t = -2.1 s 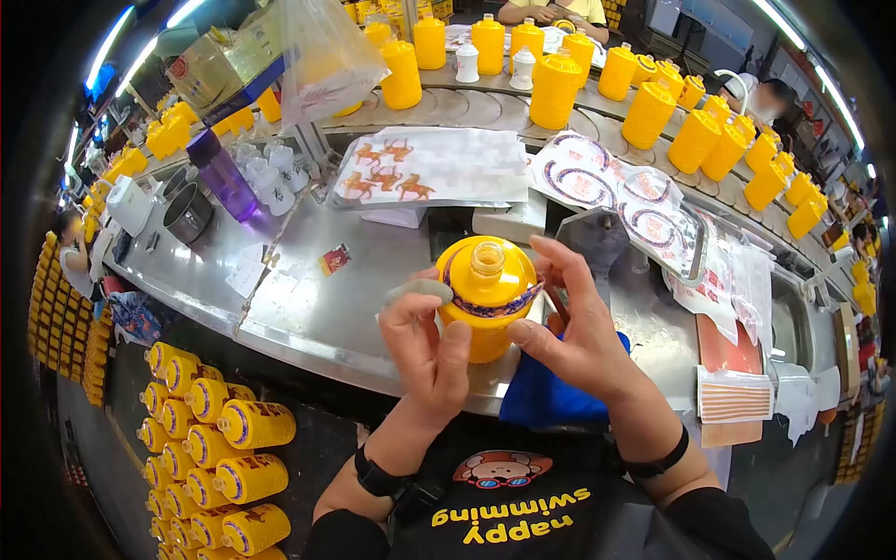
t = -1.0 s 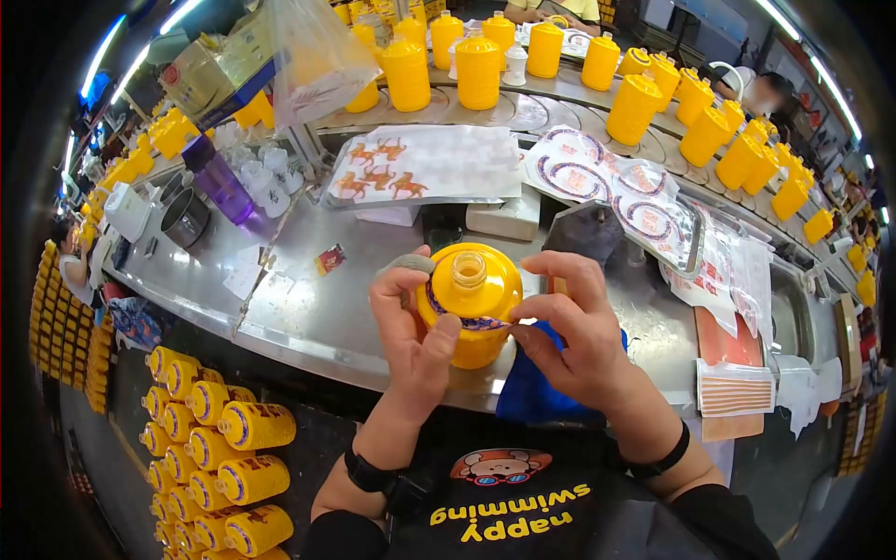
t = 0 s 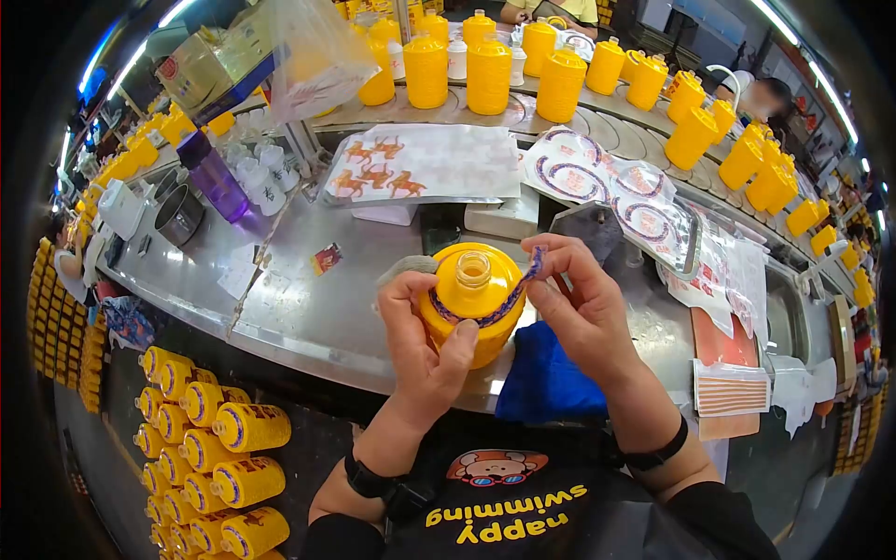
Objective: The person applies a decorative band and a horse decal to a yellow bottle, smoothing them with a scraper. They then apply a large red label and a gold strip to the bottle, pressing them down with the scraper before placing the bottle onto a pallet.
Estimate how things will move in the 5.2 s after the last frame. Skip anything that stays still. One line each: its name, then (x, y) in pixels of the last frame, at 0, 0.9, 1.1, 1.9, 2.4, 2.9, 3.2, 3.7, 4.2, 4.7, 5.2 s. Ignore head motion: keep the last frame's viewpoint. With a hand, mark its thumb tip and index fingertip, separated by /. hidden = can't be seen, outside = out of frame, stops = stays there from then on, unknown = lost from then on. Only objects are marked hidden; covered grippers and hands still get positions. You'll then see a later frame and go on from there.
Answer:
yellow embossed bottle: (473, 304) (471, 287) (465, 288) (462, 279) (458, 274) (458, 272) (456, 272) (458, 271) (457, 265) (457, 272) (460, 271)
purple patterned decorative band: (487, 319) (477, 305) (469, 306) (465, 297) (461, 289) (458, 286) (463, 284) (467, 282) (456, 282) (455, 285) (460, 288)
left hand: (467, 327)/(427, 277) (458, 303)/(424, 245) (448, 298)/(418, 240) (434, 280)/(419, 229) (452, 290)/(422, 236) (424, 274)/(413, 222) (455, 279)/(425, 223) (456, 279)/(427, 226) (471, 336)/(471, 318) (425, 278)/(406, 247) (452, 324)/(440, 318)
right hand: (529, 288)/(532, 281) (518, 277)/(507, 248) (519, 279)/(514, 241) (501, 298)/(502, 243) (486, 277)/(483, 234) (500, 306)/(506, 237) (485, 305)/(493, 229) (484, 305)/(496, 231) (483, 305)/(493, 232) (474, 286)/(491, 241) (460, 323)/(489, 219)

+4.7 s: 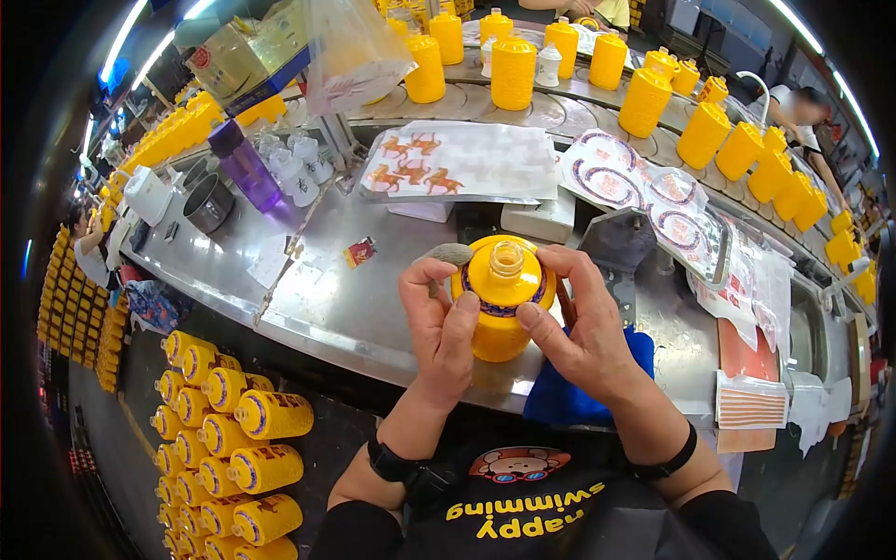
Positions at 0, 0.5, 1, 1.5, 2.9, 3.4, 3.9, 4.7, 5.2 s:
yellow embossed bottle: (503, 297) (504, 295) (503, 290) (524, 326) (508, 320) (498, 305) (498, 302) (625, 321) (639, 313)
purple patterned decorative band: (500, 309) (504, 312) (505, 310) hidden (513, 310) (498, 314) (497, 312) (601, 265) (648, 242)
left hand: (468, 300)/(449, 266) (493, 350)/(483, 345) (522, 354)/(518, 347) (580, 275)/(565, 251) (567, 242)/(546, 239) (439, 333)/(446, 304) (465, 232)/(474, 214) (645, 256)/(634, 283) (621, 392)/(608, 289)
right hand: (520, 313)/(539, 265) (502, 348)/(536, 241) (510, 341)/(538, 247) (507, 345)/(538, 244) (497, 348)/(530, 251) (495, 346)/(531, 250) (494, 343)/(530, 246) (667, 297)/(645, 291) (675, 326)/(665, 289)

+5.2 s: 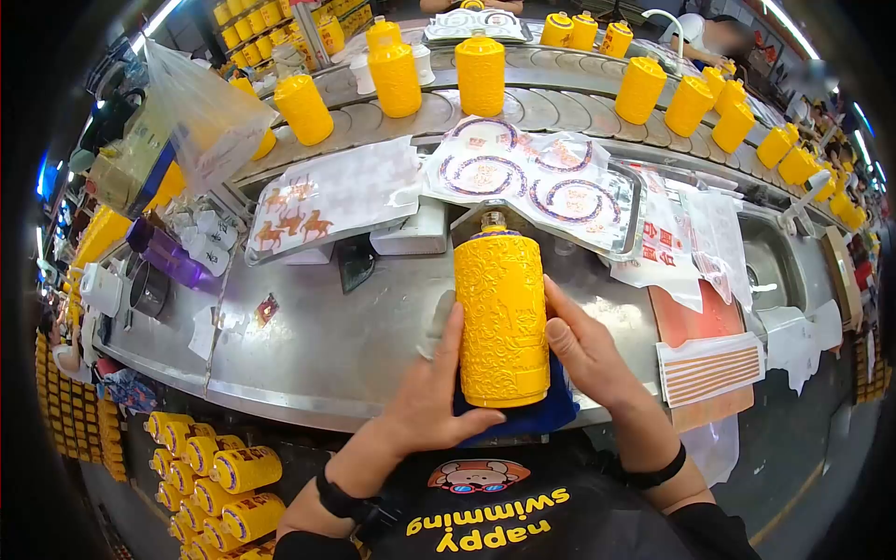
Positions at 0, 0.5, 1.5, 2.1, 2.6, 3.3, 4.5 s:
brown horse decal: (314, 225) (337, 201) (377, 164) (372, 155) (374, 148) (408, 136) (508, 307)
left hand: (500, 405)/(453, 301) (339, 247)/(326, 226) (377, 147)/(366, 139) (370, 141)/(363, 147) (373, 141)/(365, 140) (394, 126)/(397, 137) (488, 301)/(469, 293)
right hand: (548, 323)/(542, 277) (543, 343)/(546, 287) (537, 349)/(547, 281) (538, 349)/(547, 280) (538, 347)/(549, 279) (544, 341)/(552, 278) (535, 300)/(543, 253)

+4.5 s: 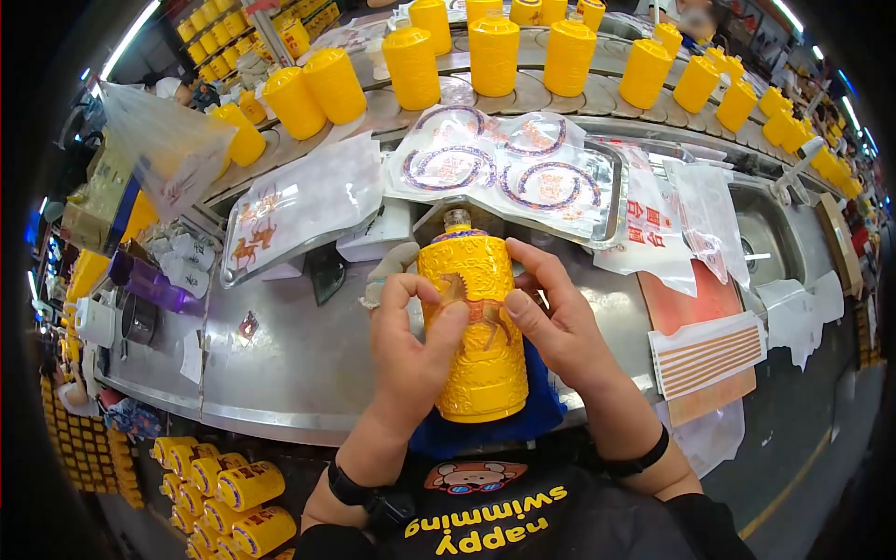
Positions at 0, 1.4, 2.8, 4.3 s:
left hand: (453, 308)/(432, 301) (450, 291)/(418, 268) (448, 279)/(418, 257) (452, 294)/(417, 259)
right hand: (504, 304)/(511, 249) (504, 297)/(508, 249) (502, 299)/(506, 249) (517, 282)/(509, 242)

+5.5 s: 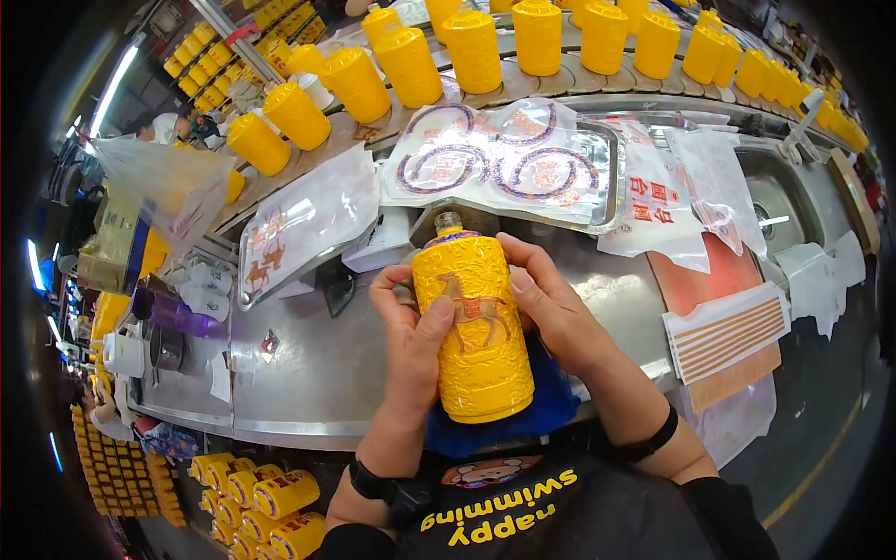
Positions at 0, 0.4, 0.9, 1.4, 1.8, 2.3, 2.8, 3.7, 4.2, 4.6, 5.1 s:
yellow embossed bottle: (472, 325) (474, 325) (469, 324) (465, 322) (459, 327) (444, 333) (476, 330) (461, 317) (451, 333) (465, 331) (466, 328)
purple patterned decorative band: (451, 238) (452, 237) (448, 239) (438, 241) (436, 241) (419, 251) (454, 242) (444, 240) (425, 251) (437, 244) (442, 243)
brown horse decal: (473, 309) (474, 310) (470, 308) (469, 309) (462, 309) (443, 318) (474, 312) (469, 311) (455, 314) (466, 309) (467, 308)
flat orange scraper: hidden hidden (521, 321) (439, 217) (512, 309) (504, 329) (589, 322) hidden hidden hidden hidden
small red lettering decal: hidden hidden hidden hidden hidden hidden hidden hidden (477, 220) (487, 366) (487, 369)
left hand: (444, 299)/(410, 266) (447, 300)/(412, 266) (445, 301)/(411, 268) (419, 307)/(408, 272) (436, 305)/(411, 270) (427, 354)/(419, 285) (504, 407)/(510, 334) (481, 427)/(483, 382) (422, 381)/(408, 334) (474, 362)/(426, 310) (473, 366)/(425, 300)
right hand: (508, 277)/(499, 240) (543, 271)/(548, 229) (526, 291)/(528, 277) (451, 218)/(459, 207) (503, 284)/(504, 276) (500, 311)/(501, 293) (598, 301)/(590, 290) (519, 107)/(518, 100) (478, 230)/(503, 218) (495, 368)/(507, 362) (497, 365)/(516, 349)

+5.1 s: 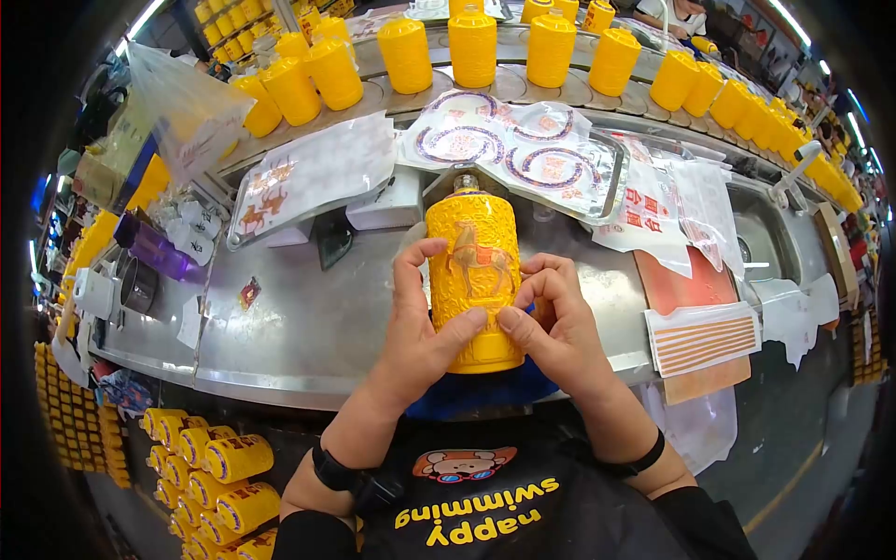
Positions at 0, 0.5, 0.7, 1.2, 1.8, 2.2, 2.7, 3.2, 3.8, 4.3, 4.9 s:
brown horse decal: (480, 258) (481, 258) (480, 258) (477, 259) (480, 258) (480, 258) (480, 259) (480, 258) (482, 256) (469, 265) (462, 265)
left hand: (478, 313)/(439, 247) (479, 314)/(438, 245) (477, 313)/(436, 244) (476, 314)/(437, 243) (445, 305)/(433, 248) (469, 309)/(430, 245) (477, 313)/(430, 248) (476, 314)/(433, 248) (491, 370)/(481, 322) (484, 364)/(422, 281) (475, 360)/(424, 283)
right hand: (501, 317)/(519, 306) (502, 314)/(521, 300) (501, 311)/(520, 299) (505, 314)/(524, 300) (511, 314)/(521, 300) (507, 316)/(523, 298) (513, 309)/(523, 291) (538, 306)/(542, 288) (530, 309)/(529, 299) (716, 359)/(712, 339) (701, 379)/(702, 363)

